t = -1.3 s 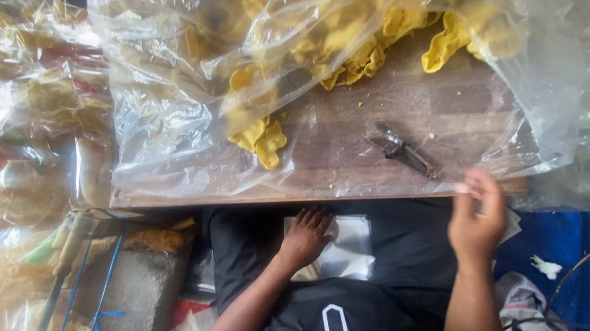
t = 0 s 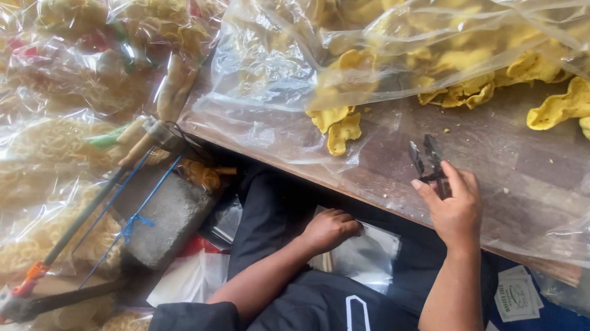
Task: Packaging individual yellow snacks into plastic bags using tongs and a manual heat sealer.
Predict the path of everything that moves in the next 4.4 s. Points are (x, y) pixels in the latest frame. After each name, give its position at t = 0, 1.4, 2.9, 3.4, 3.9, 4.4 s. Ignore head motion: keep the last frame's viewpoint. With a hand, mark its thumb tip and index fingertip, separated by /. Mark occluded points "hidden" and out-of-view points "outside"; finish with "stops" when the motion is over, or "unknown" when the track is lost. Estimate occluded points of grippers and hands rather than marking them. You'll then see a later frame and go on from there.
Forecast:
metal tongs: (431, 170) (477, 169) (483, 163) (479, 158) (480, 165) (475, 190)
round cupped yellow snack: hidden (455, 150) (462, 143) (459, 137) (461, 141) (462, 142)
left hand: (359, 232)/(358, 230) (361, 253)/(360, 251) unknown
right hand: (419, 183)/(443, 163) (465, 176)/(487, 171) (470, 175)/(482, 166) (466, 169)/(484, 163) (465, 176)/(490, 166) (484, 207)/(473, 199)

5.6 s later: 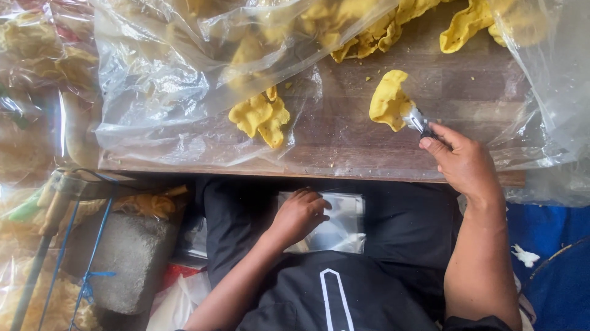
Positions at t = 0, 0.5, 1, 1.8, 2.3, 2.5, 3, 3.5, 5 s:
metal tongs: (419, 124) (409, 128) (419, 136) (376, 155) (356, 159) (349, 167) (344, 169) (326, 191) (325, 112)
round cupped yellow snack: (390, 100) (373, 113) (360, 131) (336, 156) (323, 161) (318, 170) (309, 175) (293, 205) (263, 191)
oblong wavy yellow snack: (274, 124) (274, 124) (274, 124) (274, 124) (274, 124) (274, 124) (274, 124) (274, 124) (290, 113)
small clear plastic bag: (323, 219) (294, 184) (294, 163) (302, 168) (315, 170) (318, 174) (310, 176) (298, 203) (268, 189)
left hand: (327, 220)/(328, 208) (285, 164)/(298, 175) (301, 152)/(295, 154) (310, 156)/(295, 168) (316, 166)/(310, 148) (315, 161)/(313, 147) (312, 187)/(307, 141) (281, 194)/(297, 179) (274, 223)/(258, 168)
right hand: (426, 140)/(428, 123) (411, 142)/(414, 124) (421, 156)/(420, 124) (390, 165)/(384, 141) (370, 172)/(364, 147) (363, 176)/(352, 151) (354, 180)/(342, 156) (332, 201)/(318, 172) (335, 127)/(336, 113)

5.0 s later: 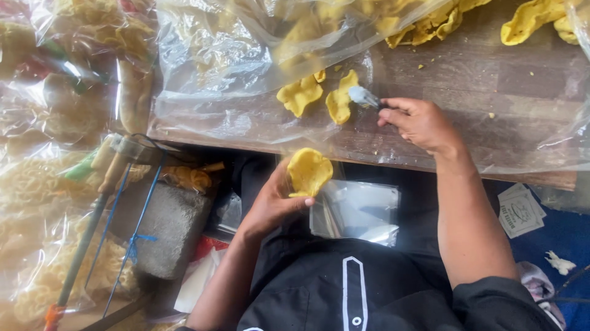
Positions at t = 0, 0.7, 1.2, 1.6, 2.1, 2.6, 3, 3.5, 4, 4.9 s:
metal tongs: (371, 101) (422, 131) (433, 139) (427, 152) (414, 156) (444, 121) (444, 121) (444, 121) (444, 121) hidden
round cupped yellow snack: (309, 172) (359, 162) (353, 162) (344, 163) (341, 167) (357, 166) (313, 174) (263, 181) (202, 218) (142, 250)
oblong wavy yellow snack: (341, 97) (386, 119) (390, 129) (385, 144) (361, 161) (355, 147) (301, 154) (247, 164) (179, 206) (118, 253)
small clear plastic bag: (313, 171) (359, 157) (359, 155) (359, 157) (355, 160) (355, 156) (310, 166) (255, 174) (193, 214) (138, 249)
left hand: (317, 204)/(302, 150) (355, 187)/(350, 135) (352, 185)/(349, 132) (347, 182)/(343, 132) (347, 184)/(350, 137) (357, 181)/(344, 126) (283, 143)/(289, 133) (207, 159)/(212, 149) (137, 220)/(140, 207) (111, 272)/(92, 270)
right hand: (383, 115)/(384, 103) (443, 151)/(438, 121) (456, 162)/(444, 126) (452, 173)/(436, 142) (449, 183)/(432, 150) (373, 153)/(372, 125) (319, 138)/(316, 138) (256, 125)/(253, 123) (181, 159)/(188, 162) (146, 216)/(131, 207)

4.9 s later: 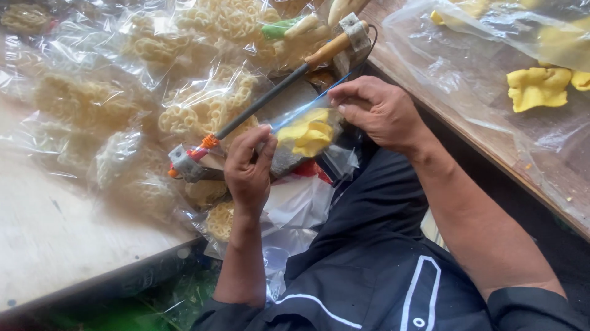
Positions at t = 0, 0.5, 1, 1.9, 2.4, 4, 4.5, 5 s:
round cupped yellow snack: (312, 139) (299, 139) (307, 152) (296, 141) (296, 141) hidden hidden hidden
oblong wavy yellow snack: (301, 129) (288, 129) (287, 136) (277, 123) (276, 123) hidden hidden hidden
small clear plastic bag: (309, 136) (295, 137) (296, 140) (286, 129) (286, 130) hidden hidden hidden
left hand: (274, 139)/(264, 128) (262, 153)/(260, 149) (251, 144)/(245, 140) (241, 132)/(232, 142) (239, 132)/(232, 142) unknown
right hand: (334, 111)/(330, 94) (309, 108)/(306, 97) (306, 93)/(319, 87) (299, 80)/(315, 78) (298, 77)/(314, 77) outside outside outside

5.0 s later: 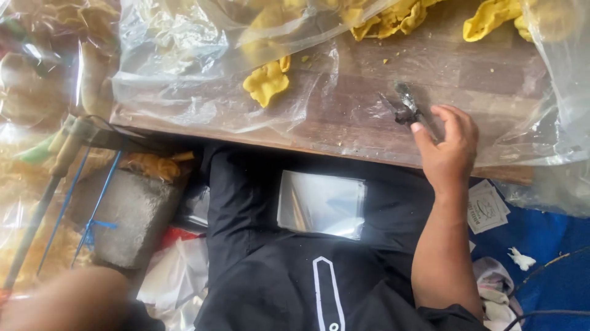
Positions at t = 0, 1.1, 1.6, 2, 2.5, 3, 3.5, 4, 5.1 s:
metal tongs: (410, 112) (394, 79) (443, 110) (397, 111) (411, 92) (399, 108) (364, 73) (404, 100) (396, 111)
long curved yellow snack: hidden (364, 49) (395, 89) (372, 90) (382, 81) (351, 95) (343, 98) (367, 96) (367, 98)
small clear plastic bag: hidden hidden hidden (326, 204) (320, 205) (310, 195) (310, 199) (314, 201) (315, 157)
left hand: outside/(391, 326) (325, 193)/(326, 179) (324, 181)/(320, 178) (322, 187)/(319, 183) (322, 202)/(323, 198) (301, 189)/(306, 180) (303, 190)/(306, 184) (310, 188)/(313, 189) (325, 146)/(317, 137)
right hand: (415, 126)/(433, 109) (387, 94)/(403, 81) (448, 125)/(452, 118) (406, 128)/(418, 111) (408, 109)/(422, 91) (394, 122)/(404, 98) (371, 86)/(375, 62) (405, 110)/(414, 95) (395, 123)/(403, 105)

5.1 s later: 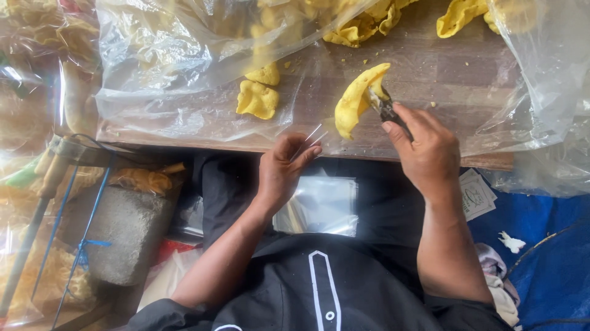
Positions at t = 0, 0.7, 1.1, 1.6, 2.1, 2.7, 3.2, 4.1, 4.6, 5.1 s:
metal tongs: (387, 109) (360, 120) (351, 118) (333, 141) (355, 133) (353, 139) (339, 155) (345, 142) (303, 157) (311, 119)
long curved yellow snack: (358, 98) (332, 106) (325, 105) (310, 130) (319, 154) (317, 165) (314, 184) (296, 199) (295, 206) (273, 191)
small clear plastic bag: (311, 159) (313, 158) (311, 151) (312, 153) (318, 166) (318, 172) (313, 185) (294, 192) (292, 197) (262, 184)
left hand: (320, 148)/(312, 139) (324, 155)/(309, 143) (317, 147)/(299, 133) (306, 134)/(295, 113) (304, 143)/(309, 127) (302, 151)/(311, 146) (301, 154)/(315, 149) (285, 155)/(287, 154) (262, 154)/(269, 141) (269, 199)/(267, 181)
right hand: (387, 121)/(393, 103) (358, 130)/(367, 112) (351, 133)/(358, 114) (334, 155)/(341, 132) (363, 151)/(361, 126) (363, 151)/(357, 129) (349, 162)/(341, 145) (353, 163)/(354, 136) (299, 187)/(312, 147) (319, 134)/(321, 121)

